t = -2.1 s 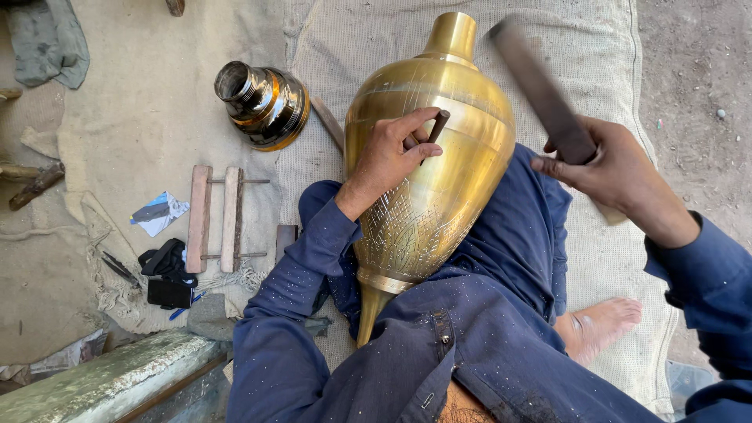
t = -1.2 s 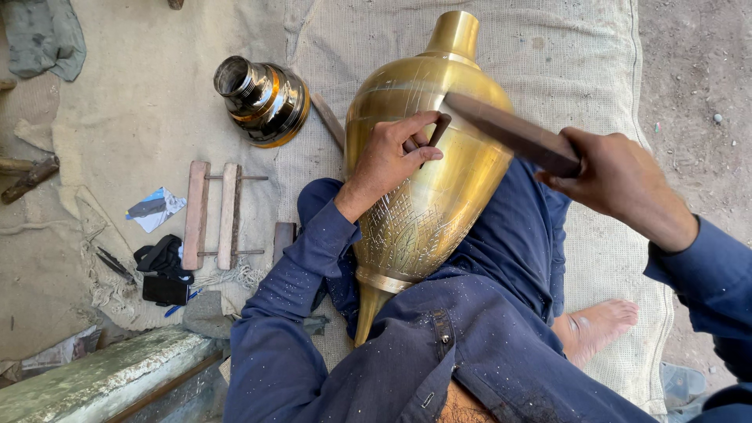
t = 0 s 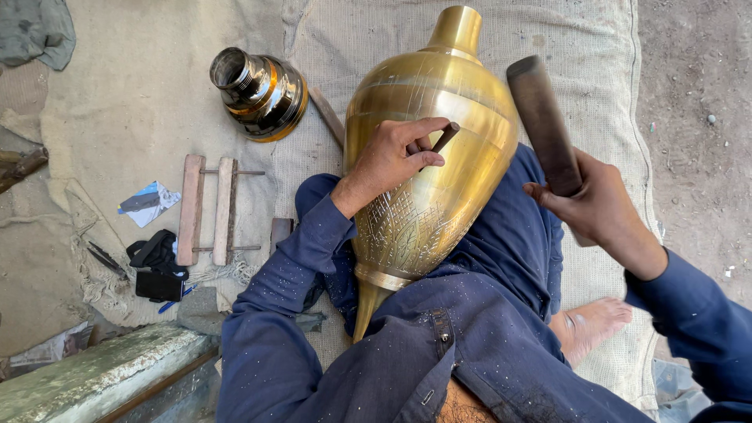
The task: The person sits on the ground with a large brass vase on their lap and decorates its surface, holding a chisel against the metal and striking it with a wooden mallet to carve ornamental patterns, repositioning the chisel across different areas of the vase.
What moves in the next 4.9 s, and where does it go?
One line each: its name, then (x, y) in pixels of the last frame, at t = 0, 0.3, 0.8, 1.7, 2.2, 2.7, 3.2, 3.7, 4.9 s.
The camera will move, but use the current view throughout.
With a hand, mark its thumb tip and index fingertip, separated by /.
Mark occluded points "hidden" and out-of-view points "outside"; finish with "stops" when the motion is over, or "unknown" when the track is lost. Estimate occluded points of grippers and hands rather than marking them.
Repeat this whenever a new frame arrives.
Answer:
small metal chisel: (441, 142) (443, 146) (446, 157) (399, 116) (417, 126) (417, 127) (423, 125) (427, 128) (433, 126)
flat wooden mallet stick: (552, 146) (542, 166) (575, 182) (542, 191) (520, 112) (485, 99) (542, 114) (500, 99) (515, 103)
left hand: (441, 161)/(450, 119) (441, 166)/(454, 128) (439, 174)/(459, 142) (413, 120)/(398, 98) (433, 128)/(411, 102) (433, 127)/(409, 107) (439, 130)/(418, 102) (441, 134)/(425, 105) (447, 136)/(432, 104)
right hand: (524, 196)/(546, 174) (525, 205)/(551, 182) (524, 217)/(553, 212) (518, 220)/(546, 184) (492, 128)/(467, 77) (483, 122)/(428, 66) (503, 115)/(450, 62) (485, 124)/(473, 54) (505, 135)/(486, 76)

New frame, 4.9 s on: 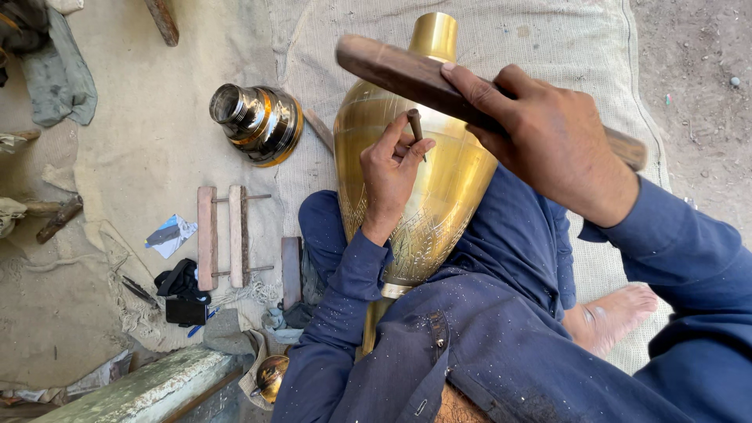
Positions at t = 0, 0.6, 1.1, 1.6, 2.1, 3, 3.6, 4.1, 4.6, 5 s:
small metal chisel: (418, 133) (425, 134) (430, 137) (432, 141) (432, 144) (430, 150) (427, 155) (424, 163) (419, 166) (416, 173)
flat wooden mallet stick: (484, 102) (505, 106) (535, 136) (526, 128) (516, 123) (515, 143) (499, 137) (521, 155) (486, 142) (498, 152)
left hand: (433, 141)/(414, 112) (438, 146)/(424, 111) (442, 151)/(433, 116) (442, 156)/(435, 119) (441, 157)/(434, 119) (440, 165)/(433, 128) (436, 166)/(427, 135) (436, 171)/(424, 143) (431, 174)/(414, 146) (428, 177)/(413, 159)
right hand: (480, 134)/(451, 81) (495, 133)/(480, 71) (507, 146)/(489, 91) (505, 153)/(500, 90) (503, 160)/(497, 102) (500, 171)/(488, 110) (495, 175)/(476, 120) (488, 172)/(470, 119) (481, 173)/(458, 115) (473, 175)/(449, 125)

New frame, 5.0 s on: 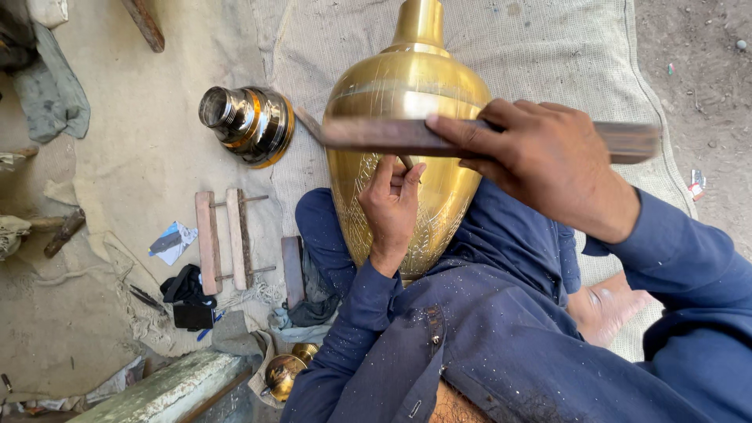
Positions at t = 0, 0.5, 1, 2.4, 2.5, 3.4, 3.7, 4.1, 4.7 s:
small metal chisel: (409, 165) (409, 175) (338, 166) (451, 128) (448, 125) (429, 121) (426, 120) (384, 145) (397, 147)
flat wooden mallet stick: (488, 139) (462, 152) (507, 180) (528, 165) (539, 158) (539, 136) (545, 116) (523, 142) (507, 116)
left hand: (422, 168)/(405, 151) (421, 173)/(403, 159) (353, 165)/(334, 151) (442, 147)/(467, 114) (441, 144)/(462, 108) (433, 136)/(438, 95) (429, 136)/(431, 95) (398, 150)/(381, 123) (410, 159)/(391, 121)
right hand: (464, 164)/(435, 114) (452, 182)/(423, 127) (487, 212)/(517, 155) (511, 188)/(542, 151) (508, 189)/(538, 144) (520, 163)/(538, 96) (523, 152)/(538, 91) (515, 171)/(525, 108) (486, 141)/(462, 83)

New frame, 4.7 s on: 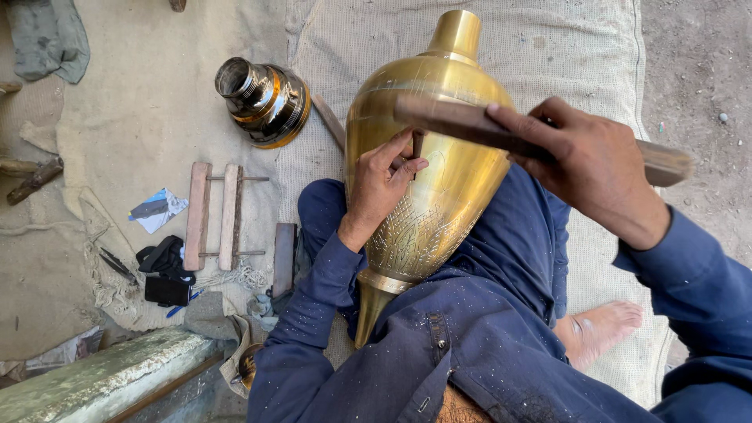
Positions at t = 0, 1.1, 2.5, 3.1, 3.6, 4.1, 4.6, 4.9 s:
small metal chisel: (416, 150) (413, 156) (412, 164) (411, 167) (410, 169) (412, 174) stops
flat wooden mallet stick: (536, 137) (521, 136) (492, 142) (489, 144) (493, 149) (515, 166) (516, 160) (480, 149)
left hand: (427, 164)/(415, 124) (423, 165)/(411, 138) (423, 175)/(407, 145) (422, 178)/(406, 151) (423, 179)/(405, 151) (424, 181)/(409, 155) stops
right hand: (509, 159)/(500, 99) (489, 157)/(466, 103) (478, 173)/(454, 125) (477, 169)/(454, 114) (476, 176)/(451, 128) (479, 175)/(452, 128) (477, 178)/(456, 130) (482, 184)/(454, 132)

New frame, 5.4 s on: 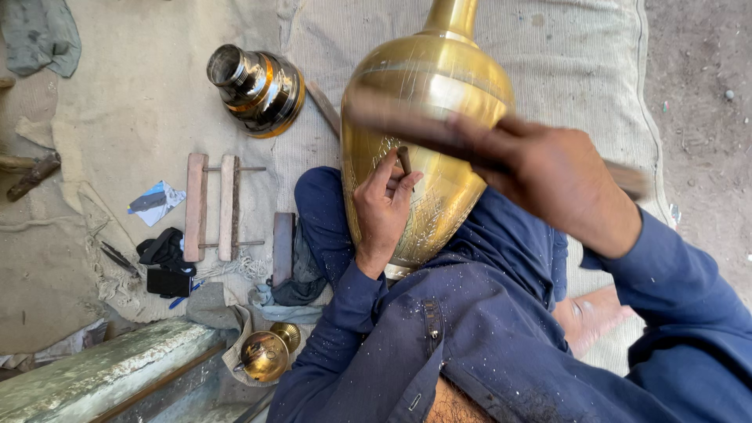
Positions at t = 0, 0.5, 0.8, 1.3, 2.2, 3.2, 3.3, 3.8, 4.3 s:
small metal chisel: (407, 166) (409, 173) (396, 141) (458, 147) (460, 151) (458, 156) stops
flat wooden mallet stick: (493, 145) (528, 179) (518, 179) (534, 194) (547, 174) (568, 166) (545, 184) (542, 178) (559, 176)
left hand: (418, 176)/(402, 150) (420, 180)/(408, 159) (407, 150)/(397, 122) (457, 164)/(471, 124) (458, 169)/(472, 130) (456, 173)/(471, 136) (455, 174)/(469, 139) (454, 176)/(470, 140) (450, 180)/(466, 145)
right hand: (479, 177)/(450, 125) (500, 198)/(484, 142) (499, 199)/(523, 154) (513, 194)/(533, 165) (533, 176)/(552, 159) (531, 181)/(552, 172) (530, 182)/(551, 170) (527, 191)/(546, 181) (520, 189)/(542, 183)

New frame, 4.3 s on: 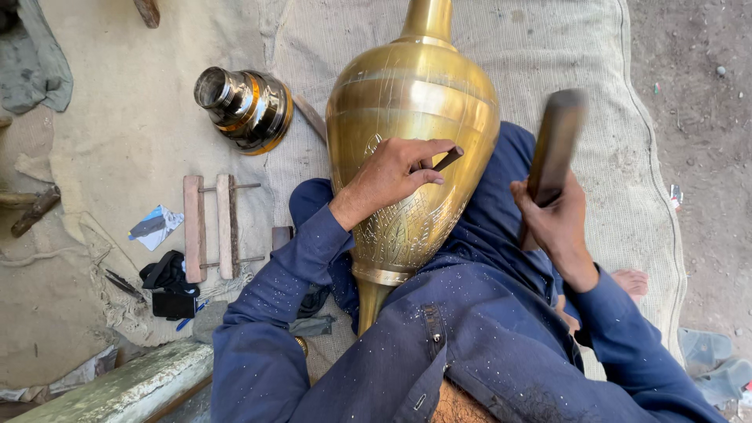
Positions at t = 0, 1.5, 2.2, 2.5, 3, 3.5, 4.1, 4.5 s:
small metal chisel: (444, 162) (439, 178) (438, 179) (435, 183) (434, 187) (385, 157) (389, 159) (399, 145)
flat wooden mallet stick: (550, 168) (529, 194) (529, 196) (551, 192) (526, 193) (515, 170) (530, 128) (546, 123)
left hand: (441, 182)/(454, 145) (433, 194)/(453, 161) (433, 197)/(451, 164) (431, 198)/(449, 164) (429, 203)/(447, 174) (400, 156)/(379, 142) (401, 157)/(376, 143) (412, 154)/(394, 125)
right hand: (512, 184)/(534, 176) (517, 197)/(538, 192) (519, 197)/(536, 189) (517, 199)/(531, 192) (516, 202)/(529, 193) (501, 198)/(523, 161) (501, 147)/(440, 98) (528, 155)/(493, 98)

